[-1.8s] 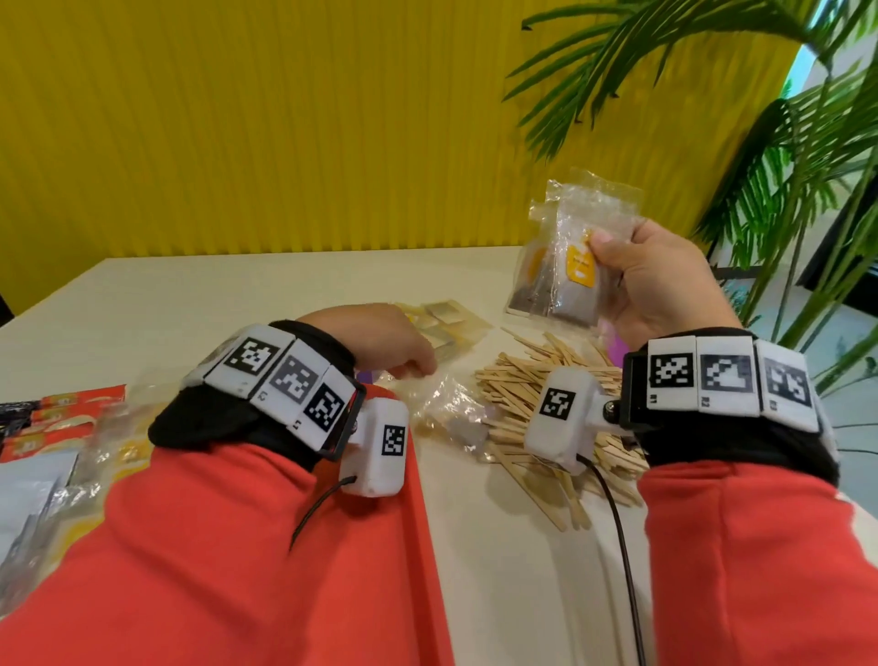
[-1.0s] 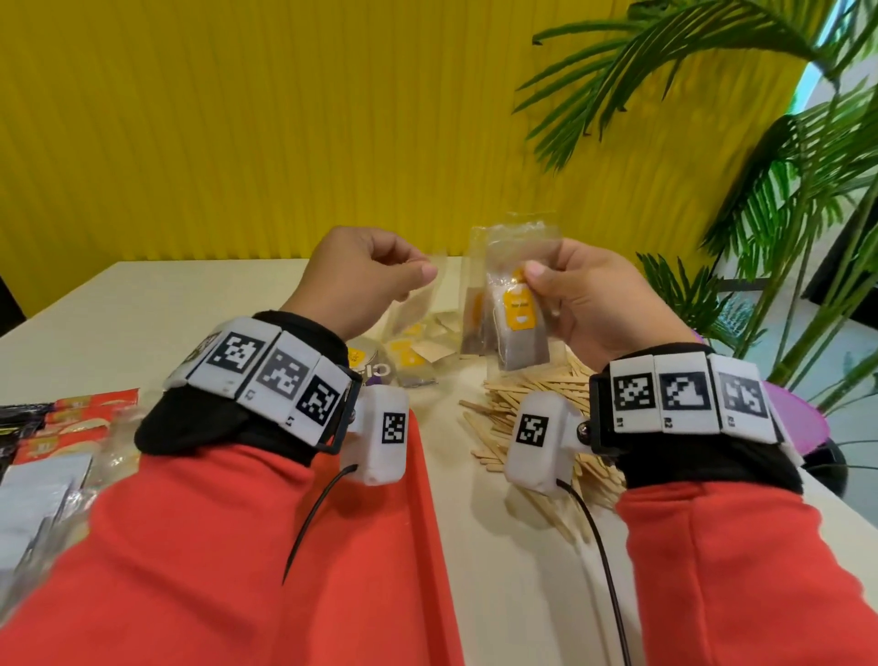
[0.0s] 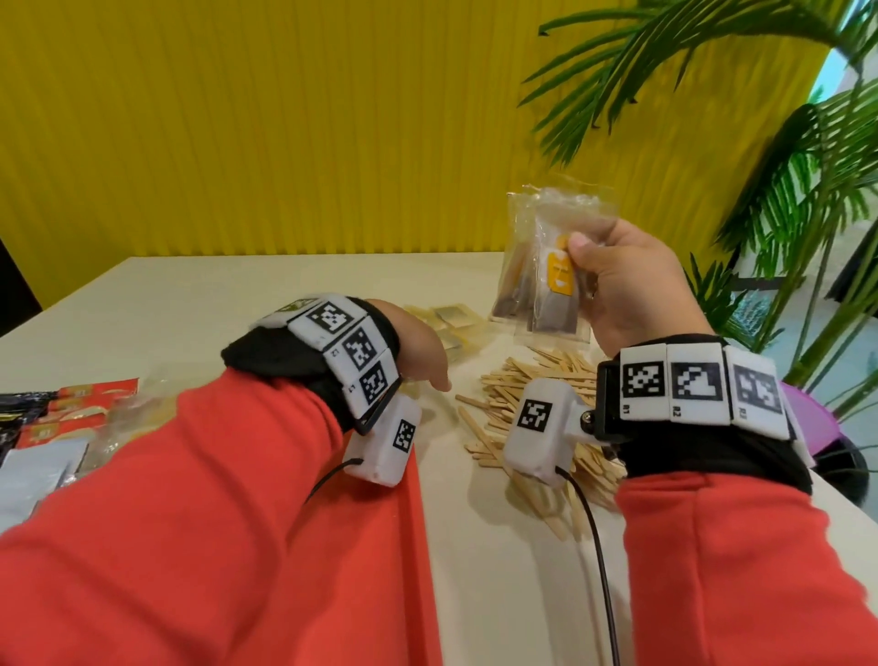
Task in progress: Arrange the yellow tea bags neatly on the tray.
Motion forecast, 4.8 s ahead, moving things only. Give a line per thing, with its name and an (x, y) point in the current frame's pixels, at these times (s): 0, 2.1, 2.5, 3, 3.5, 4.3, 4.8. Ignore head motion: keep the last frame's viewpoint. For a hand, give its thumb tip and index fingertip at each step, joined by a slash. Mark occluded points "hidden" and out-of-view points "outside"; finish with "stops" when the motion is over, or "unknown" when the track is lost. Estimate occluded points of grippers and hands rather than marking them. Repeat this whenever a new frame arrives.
bunch of yellow tea bags: (549, 265) (530, 278) (544, 280) (582, 286) (593, 283) (569, 280) (536, 242)
left hand: (455, 372)/(423, 364) (359, 315)/(336, 304) (464, 241)/(465, 206) (525, 250)/(525, 259) (491, 333)/(485, 326) (521, 236)/(542, 218) (556, 265)/(524, 238)
right hand: (568, 237)/(563, 220) (547, 247)/(539, 227) (557, 246)/(552, 227) (601, 264)/(596, 239) (616, 260)/(616, 230) (583, 259)/(586, 243) (549, 227)/(544, 195)

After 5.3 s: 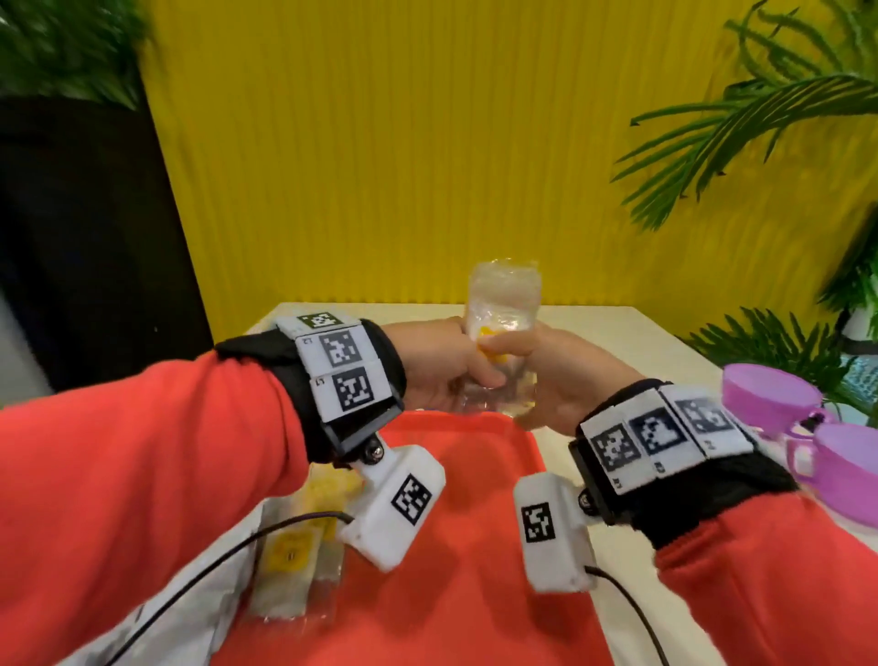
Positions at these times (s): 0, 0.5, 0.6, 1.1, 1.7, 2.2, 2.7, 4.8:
bunch of yellow tea bags: (501, 336) (426, 415) (421, 424) (403, 441) (423, 489) (424, 503) (421, 499) (403, 509)
left hand: (498, 390)/(527, 370) (408, 403)/(397, 399) (411, 400)/(399, 407) (406, 388)/(407, 422) (390, 355)/(361, 380) (407, 370)/(378, 383) (422, 365)/(402, 381) (375, 432)/(383, 422)
right hand: (474, 346)/(465, 341) (416, 446)/(419, 452) (409, 453)/(418, 459) (380, 472)/(404, 454) (415, 426)/(433, 426) (434, 385)/(425, 422) (418, 376)/(432, 405) (431, 464)/(426, 451)

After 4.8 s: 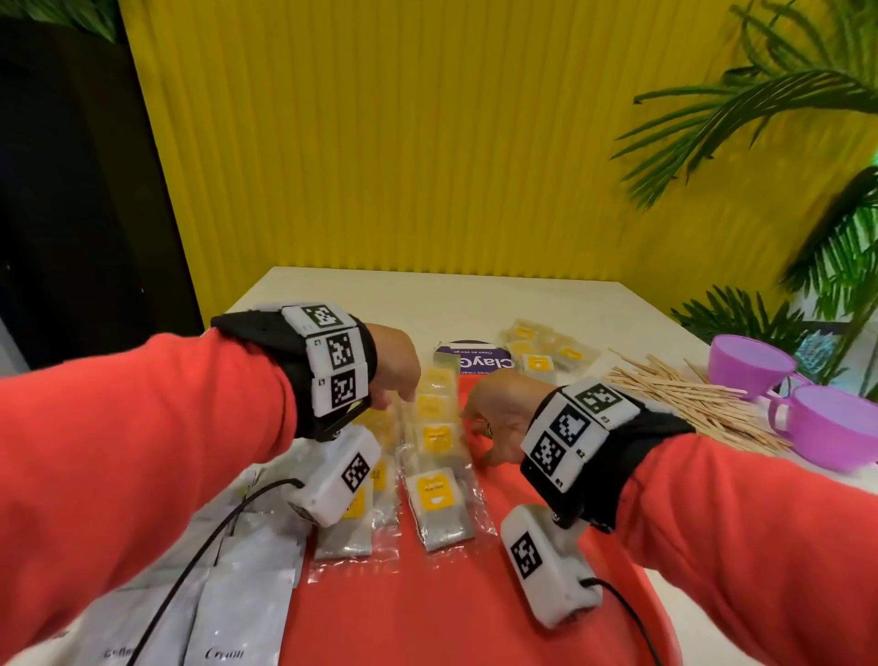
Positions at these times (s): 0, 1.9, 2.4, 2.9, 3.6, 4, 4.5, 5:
bunch of yellow tea bags: hidden hidden hidden (552, 333) (695, 294) (677, 302) (664, 305) (658, 306)
yellow tea bag in clear wrapper: hidden hidden hidden hidden (582, 361) (581, 340) hidden hidden
left hand: (408, 393)/(412, 383) (509, 335)/(489, 340) unknown
right hand: (464, 421)/(463, 409) (560, 321)/(566, 318) (619, 286)/(610, 284) (650, 287)/(645, 285) (673, 298)/(690, 289) (667, 305)/(663, 294) (659, 317)/(656, 305) (656, 316)/(662, 297)

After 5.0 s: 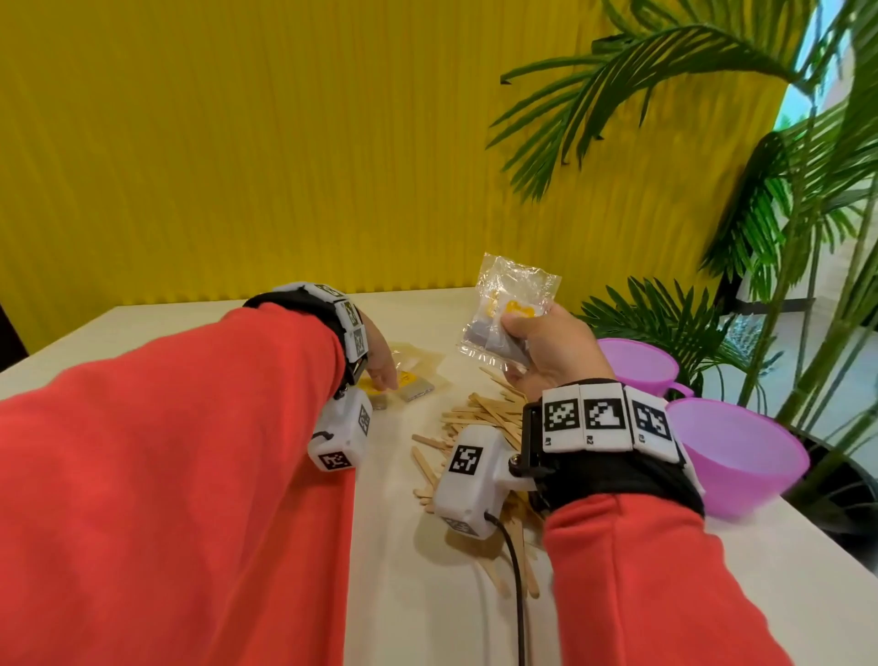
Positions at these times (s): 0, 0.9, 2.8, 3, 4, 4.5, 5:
bunch of yellow tea bags: (508, 313) (481, 301) (528, 293) (517, 298) (518, 298) (513, 298) (465, 297)
yellow tea bag in clear wrapper: hidden hidden (420, 410) (420, 410) (424, 407) (398, 392) (407, 307)
left hand: (383, 375)/(374, 373) (438, 315)/(456, 308) unknown
right hand: (498, 327)/(517, 300) (478, 312)/(475, 300) (523, 310)/(532, 287) (512, 315)/(519, 300) (516, 313)/(525, 302) (511, 313)/(516, 298) (468, 308)/(467, 293)

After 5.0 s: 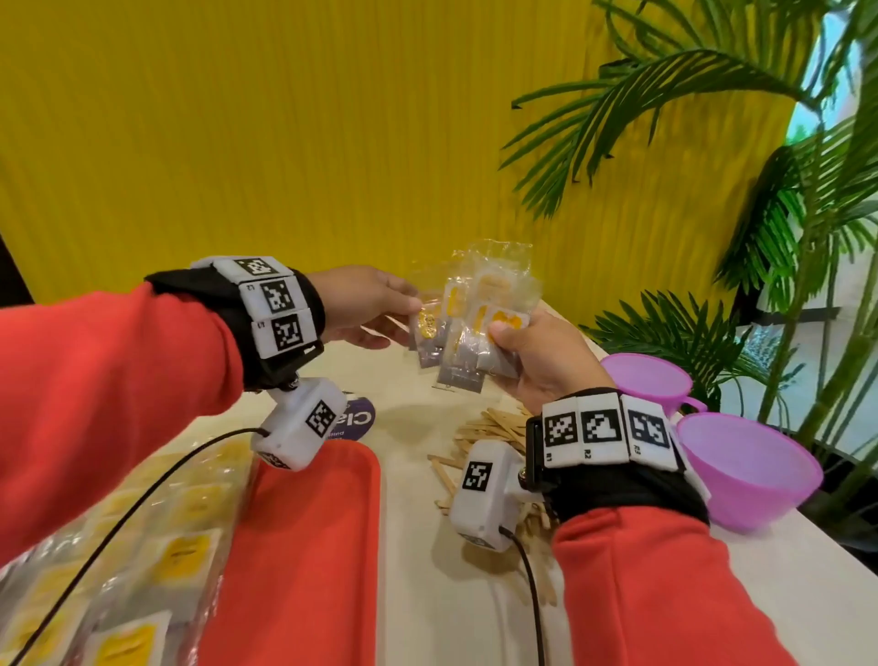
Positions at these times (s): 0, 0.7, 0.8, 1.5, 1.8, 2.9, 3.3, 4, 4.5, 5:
bunch of yellow tea bags: (483, 316) (321, 363) (297, 406) (280, 661) outside outside outside outside outside outside
few wrapped yellow tea bags: hidden hidden hidden hidden hidden (193, 662) outside outside outside outside
left hand: (422, 303)/(429, 310) (310, 449)/(341, 403) (282, 515)/(321, 465) outside (190, 642)/(185, 642) (220, 596)/(256, 569) (21, 578)/outside outside outside/(75, 541) outside
right hand: (485, 327)/(485, 312) (324, 390)/(315, 369) (303, 439)/(281, 414) outside/(238, 619) outside/(226, 620) (299, 652)/(271, 551) (268, 636)/(216, 596) outside/(105, 651) outside/(219, 624) outside

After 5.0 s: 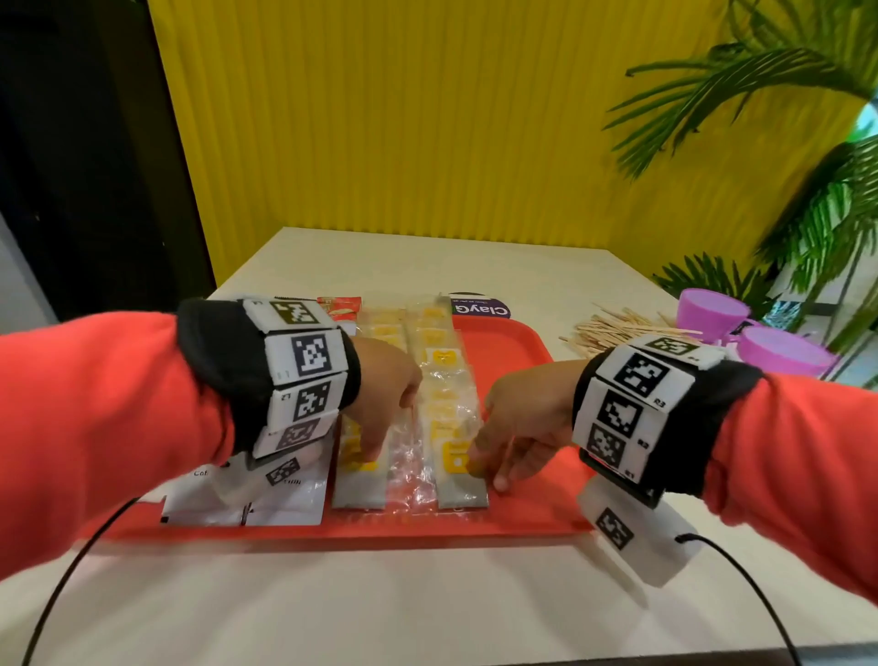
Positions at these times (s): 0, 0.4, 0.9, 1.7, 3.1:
left hand: (383, 455)/(405, 406) (412, 416)/(418, 361) (409, 364)/(430, 351) (389, 337)/(380, 336) (385, 403)/(380, 384)
right hand: (476, 459)/(481, 464) (485, 410)/(488, 410) (462, 316)/(481, 345) (446, 322)/(473, 348) (466, 382)/(489, 401)

